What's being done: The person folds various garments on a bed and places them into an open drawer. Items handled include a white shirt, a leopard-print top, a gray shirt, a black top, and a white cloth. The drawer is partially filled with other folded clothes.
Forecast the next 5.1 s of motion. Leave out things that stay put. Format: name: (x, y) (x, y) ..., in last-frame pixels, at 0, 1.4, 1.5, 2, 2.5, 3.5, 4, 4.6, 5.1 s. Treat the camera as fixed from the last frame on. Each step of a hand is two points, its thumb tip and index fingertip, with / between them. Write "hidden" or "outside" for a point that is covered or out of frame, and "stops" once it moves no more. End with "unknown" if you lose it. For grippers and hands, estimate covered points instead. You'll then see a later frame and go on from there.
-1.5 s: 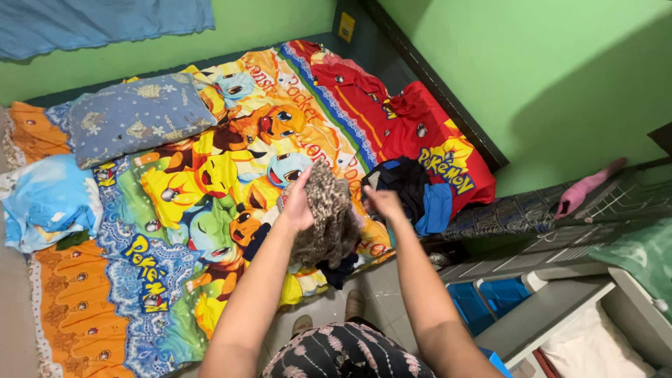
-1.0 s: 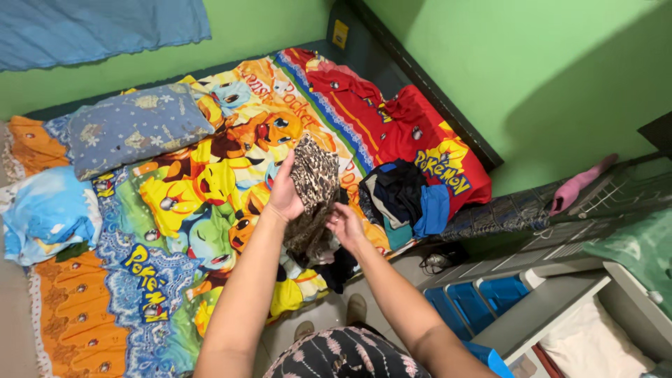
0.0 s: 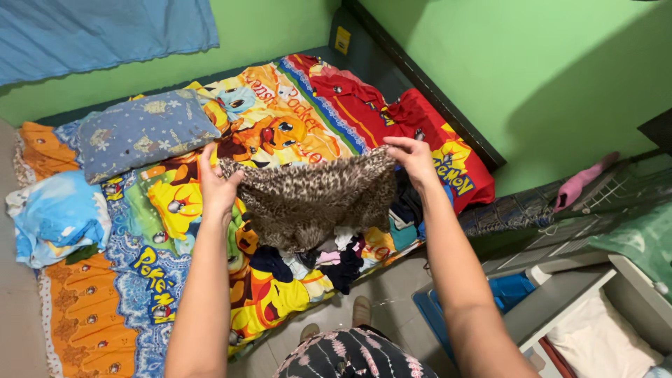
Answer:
leopard-print top: (315, 200) (337, 202) (337, 186) (342, 190) (335, 199) (363, 194) (388, 213) (634, 290) outside
left hand: (241, 173)/(223, 150) (242, 190)/(269, 179) (223, 177)/(253, 169) (245, 161)/(222, 145) (249, 188)/(251, 174) (362, 191)/(356, 176) (350, 184)/(349, 173) (576, 216)/(612, 208) outside
right hand: (388, 152)/(386, 140) (449, 150)/(447, 145) (450, 160)/(445, 149) (455, 158)/(455, 149) (450, 175)/(453, 166) (370, 170)/(373, 166) (451, 206)/(459, 203) outside outside

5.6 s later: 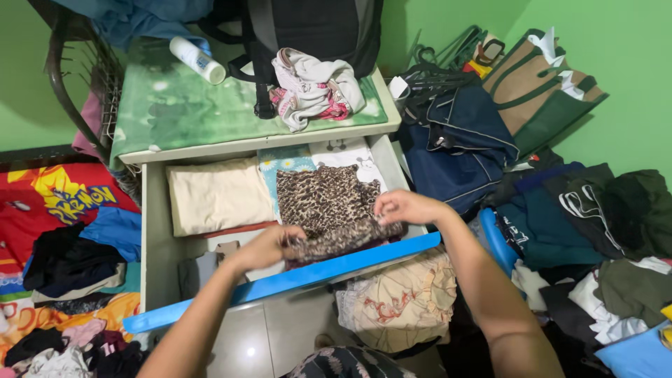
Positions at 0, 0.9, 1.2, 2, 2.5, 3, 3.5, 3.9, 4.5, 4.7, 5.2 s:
leopard-print top: (331, 210) (332, 192) (335, 192) (338, 233) (340, 238) (325, 232) (355, 227) stops
left hand: (300, 255)/(305, 247) (306, 196)/(305, 187) (315, 200)/(310, 181) (305, 254)/(290, 223) (315, 260)/(332, 222) (311, 270)/(326, 262) (255, 216)/(257, 196) (54, 344)/(54, 334) outside outside outside
right hand: (381, 222)/(378, 216) (360, 183)/(366, 163) (365, 177)/(369, 165) (366, 214)/(362, 196) (367, 246)/(336, 216) (370, 249)/(342, 226) (280, 227)/(274, 213) (91, 346)/(73, 342) outside outside outside

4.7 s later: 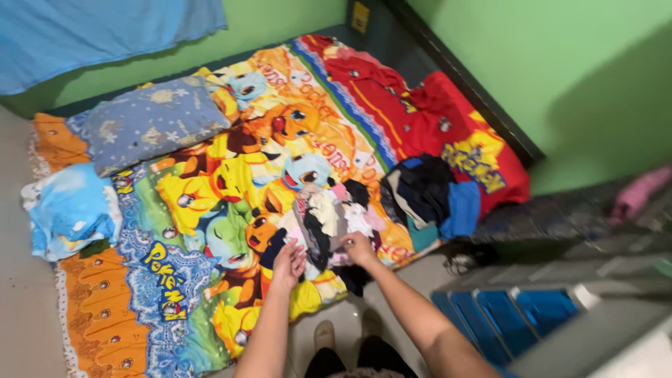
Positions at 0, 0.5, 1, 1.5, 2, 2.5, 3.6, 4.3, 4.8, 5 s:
gray shirt with red lettering: (328, 236) (316, 239) (323, 222) (321, 176) (374, 211) (425, 235) (574, 333) (554, 287) outside outside
small cream garment: (326, 210) (326, 201) (356, 208) (387, 215) stops
left hand: (292, 244)/(296, 239) (302, 237)/(303, 232) (318, 222)/(311, 224) (325, 214)/(318, 191) (352, 239)/(352, 222) (355, 205)/(354, 201) (481, 236)/(491, 222) (479, 244)/(493, 252) (598, 344)/(647, 306) (625, 345)/(669, 312)
right hand: (341, 245)/(337, 238) (324, 239)/(315, 221) (351, 206)/(358, 201) (347, 185)/(327, 187) (382, 203)/(377, 197) (452, 221)/(452, 200) (643, 348)/(606, 323) (611, 307)/(585, 281) outside outside

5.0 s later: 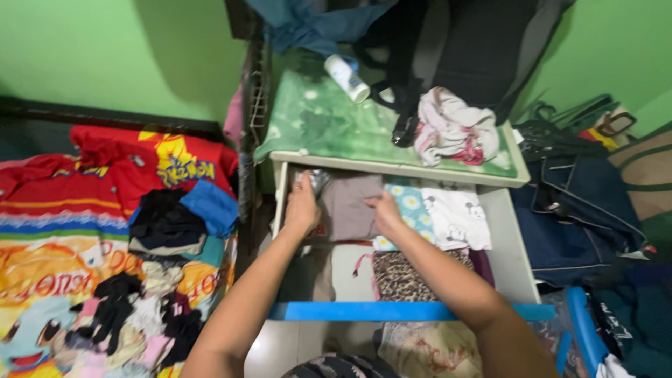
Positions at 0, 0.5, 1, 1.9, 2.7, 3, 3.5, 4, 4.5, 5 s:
black top with purple print: (113, 308) (113, 308) (113, 308) (113, 308) (113, 308) (113, 308) (109, 297) (81, 313) (104, 320) (110, 323)
small white cloth: (147, 315) (147, 315) (147, 315) hidden hidden hidden (136, 314) (116, 323) (129, 343) hidden
left hand: (313, 205)/(305, 169) (325, 200)/(328, 176) (329, 188)/(324, 169) (133, 300)/(144, 287) outside outside/(121, 372) (118, 373)/(123, 361) (102, 342)/(103, 333) (99, 351)/(101, 344) (86, 377)/(89, 368)
right hand: (364, 201)/(365, 187) (345, 216)/(349, 182) (338, 230)/(331, 191) (167, 269)/(156, 261) (163, 324)/(133, 310) (167, 315)/(142, 324) (128, 301)/(123, 293) (97, 306)/(97, 302) (129, 316)/(120, 311) (115, 319)/(115, 318)

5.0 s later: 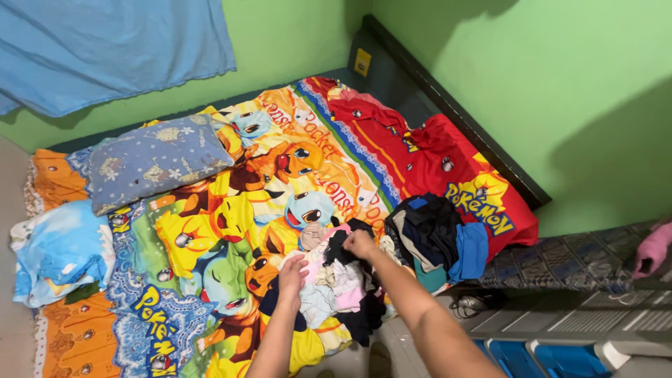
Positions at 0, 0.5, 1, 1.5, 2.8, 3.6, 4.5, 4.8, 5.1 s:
black top with purple print: (339, 247) (342, 242) (359, 242) (377, 274) (430, 333) (480, 355) (483, 331) (501, 348) (501, 355)
left hand: (302, 263)/(305, 257) (309, 267)/(313, 260) (354, 235)/(349, 214) (306, 245)/(318, 246) (332, 316)/(342, 279) (455, 354)/(453, 302) (433, 256)/(449, 255) (434, 270)/(450, 265) (435, 297)/(453, 307)
right hand: (342, 246)/(342, 245) (352, 254)/(348, 249) (355, 224)/(351, 220) (455, 241)/(453, 249) (533, 365)/(517, 322) (500, 333)/(494, 332) (560, 369)/(549, 358) outside outside/(575, 372)

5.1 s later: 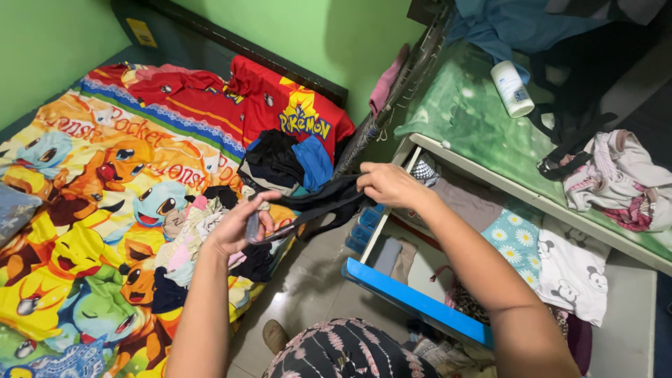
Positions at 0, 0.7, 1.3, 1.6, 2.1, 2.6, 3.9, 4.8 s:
black top with purple print: (315, 206) (310, 196) (319, 203) (319, 189) (372, 204) (421, 207) (384, 240) (382, 230)
left hand: (255, 194)/(277, 195) (242, 199)/(270, 184) (272, 210)/(275, 178) (273, 184)/(283, 177) (377, 181)/(368, 157) (412, 198)/(407, 191) (369, 240)/(386, 226) (389, 274)/(380, 276)
right hand: (369, 190)/(363, 190) (346, 163)/(352, 157) (385, 170)/(368, 166) (391, 170)/(372, 164) (376, 184)/(374, 165) (441, 198)/(431, 191) (380, 233)/(384, 227) (397, 246)/(385, 234)

